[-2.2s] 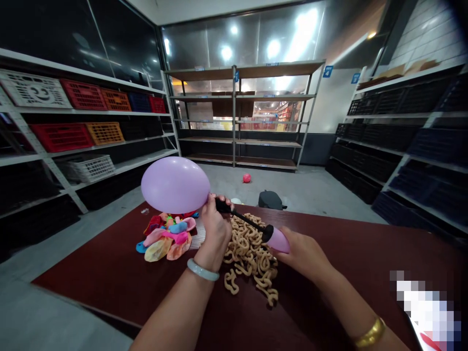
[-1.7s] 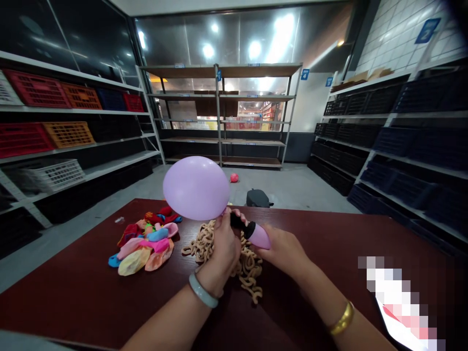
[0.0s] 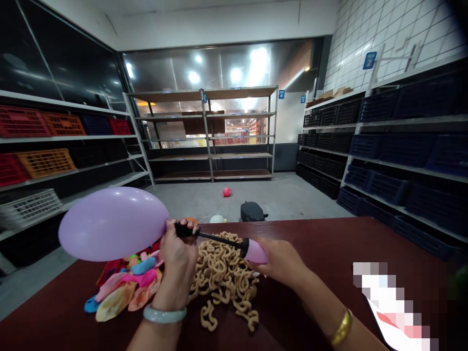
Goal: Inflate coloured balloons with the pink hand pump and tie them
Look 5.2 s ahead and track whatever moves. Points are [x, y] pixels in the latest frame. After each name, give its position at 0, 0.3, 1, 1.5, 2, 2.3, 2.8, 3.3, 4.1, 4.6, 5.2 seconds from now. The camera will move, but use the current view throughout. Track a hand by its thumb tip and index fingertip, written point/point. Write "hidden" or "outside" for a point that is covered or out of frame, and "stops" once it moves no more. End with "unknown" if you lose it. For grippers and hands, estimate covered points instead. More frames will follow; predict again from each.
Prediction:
purple balloon: [114, 224] [165, 216] [109, 223] [167, 217] [136, 219] [113, 220] [172, 213] [147, 215] [167, 212] [151, 216] [144, 217]
left hand: [174, 217]/[176, 222] [214, 225]/[215, 231] [174, 218]/[175, 223] [216, 228]/[218, 234] [191, 221]/[191, 225] [174, 220]/[175, 224] [221, 229]/[222, 234] [199, 221]/[199, 226] [219, 227]/[220, 233] [199, 222]/[200, 227] [202, 224]/[203, 230]

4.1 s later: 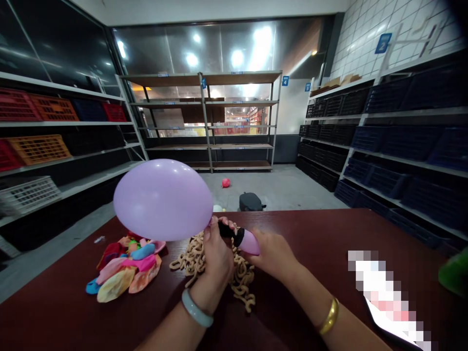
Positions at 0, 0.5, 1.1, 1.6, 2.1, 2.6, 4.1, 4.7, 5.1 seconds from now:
purple balloon: [163, 200] [147, 203] [139, 204] [174, 206] [104, 201] [158, 203] [229, 194] [261, 198] [289, 186]
pink hand pump with black nozzle: [249, 242] [249, 242] [252, 237] [249, 244] [253, 242] [251, 241] [309, 262] stops
left hand: [217, 216]/[218, 221] [196, 210]/[198, 215] [199, 213]/[201, 218] [220, 219]/[222, 225] [172, 205]/[175, 210] [216, 217]/[217, 222] [242, 225]/[243, 230] [260, 238]/[257, 252] [263, 237]/[265, 252]
right hand: [246, 252]/[252, 239] [250, 254]/[253, 241] [251, 248]/[256, 233] [250, 255]/[255, 242] [256, 256]/[257, 242] [249, 253]/[254, 239] [259, 225]/[256, 234] [255, 239]/[252, 243] [267, 220]/[269, 219]

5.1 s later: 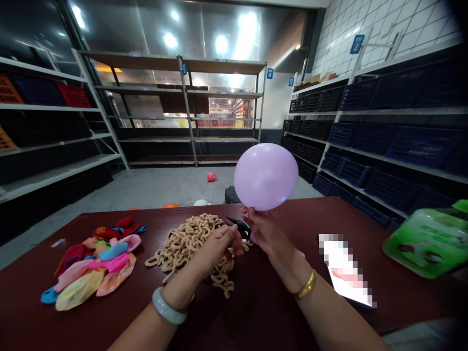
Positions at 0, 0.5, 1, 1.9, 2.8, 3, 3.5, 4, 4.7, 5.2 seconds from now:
purple balloon: [265, 177] [248, 185] [259, 183] [256, 185] [240, 183] [246, 177] [212, 182] [219, 180] [235, 191] [231, 181]
tan curved balloon clip: hidden hidden hidden hidden [243, 250] [243, 250] [243, 250] [237, 230] [231, 225] [222, 222]
left hand: [240, 227]/[242, 242] [236, 224]/[235, 225] [234, 222]/[225, 226] [240, 228]/[236, 225] [241, 234]/[238, 233] [226, 219]/[226, 226] [212, 210]/[211, 216] [215, 212]/[215, 217] [231, 220]/[230, 224] [227, 222]/[222, 227]
right hand: [245, 211]/[247, 210] [232, 223]/[233, 217] [237, 218]/[242, 213] [234, 222]/[235, 215] [237, 218]/[236, 219] [233, 227]/[229, 225] [238, 240]/[235, 239] [236, 223]/[235, 225] [232, 222]/[231, 223] [241, 214]/[238, 235]

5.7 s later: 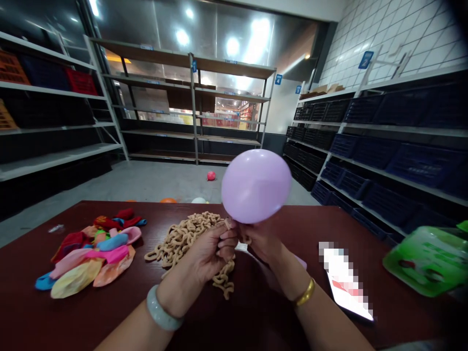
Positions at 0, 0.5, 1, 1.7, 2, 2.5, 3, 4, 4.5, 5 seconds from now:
purple balloon: [256, 186] [239, 187] [236, 187] [232, 195] [234, 191] [231, 191] [237, 186] [232, 185] [236, 181] [229, 187]
tan curved balloon clip: [231, 223] [231, 225] [234, 227] stops
left hand: [236, 229]/[229, 229] [231, 218]/[231, 224] [235, 222]/[237, 224] [233, 225]/[236, 231] [235, 222]/[239, 225] [236, 225]/[237, 228] stops

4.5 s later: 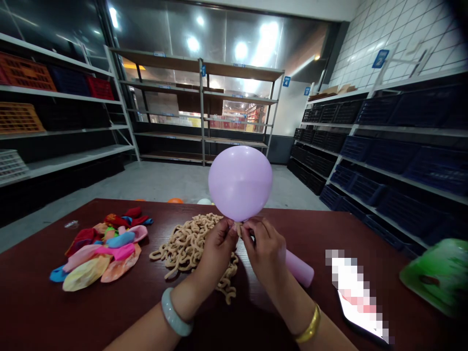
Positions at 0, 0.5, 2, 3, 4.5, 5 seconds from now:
purple balloon: [241, 183] [233, 189] [237, 186] [232, 188] [220, 186] hidden
left hand: [239, 227]/[241, 230] [239, 228]/[239, 233] [239, 229]/[241, 232] [247, 229]/[247, 236] [225, 218]/[231, 229] [211, 227]/[219, 229]
right hand: [246, 229]/[243, 230] [244, 227]/[243, 226] [246, 228]/[243, 228] [254, 217]/[253, 222] [223, 191]/[227, 192] [158, 227]/[161, 226]

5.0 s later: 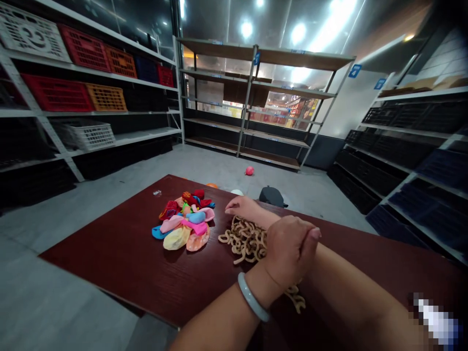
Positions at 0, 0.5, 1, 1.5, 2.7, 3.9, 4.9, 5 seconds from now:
pink hand pump with black nozzle: [335, 264] [335, 264] [335, 264] [335, 264] [302, 239] [314, 239] [298, 234] [300, 235]
light pink balloon: [207, 214] [220, 196] [283, 196] [293, 214] [258, 201] [275, 205] [232, 179] [229, 177]
left hand: [315, 233]/[320, 237] [290, 216]/[294, 211] [291, 208]/[280, 197] [299, 212]/[303, 212] [274, 199]/[272, 196] [295, 210]/[290, 207] [252, 186]/[253, 189] [251, 184]/[251, 187]
right hand: [228, 212]/[229, 211] [225, 194]/[225, 194] [287, 189]/[286, 192] [327, 214]/[323, 212] [301, 248]/[305, 233] [309, 246]/[313, 231] [308, 254]/[304, 228] [310, 256]/[304, 229]

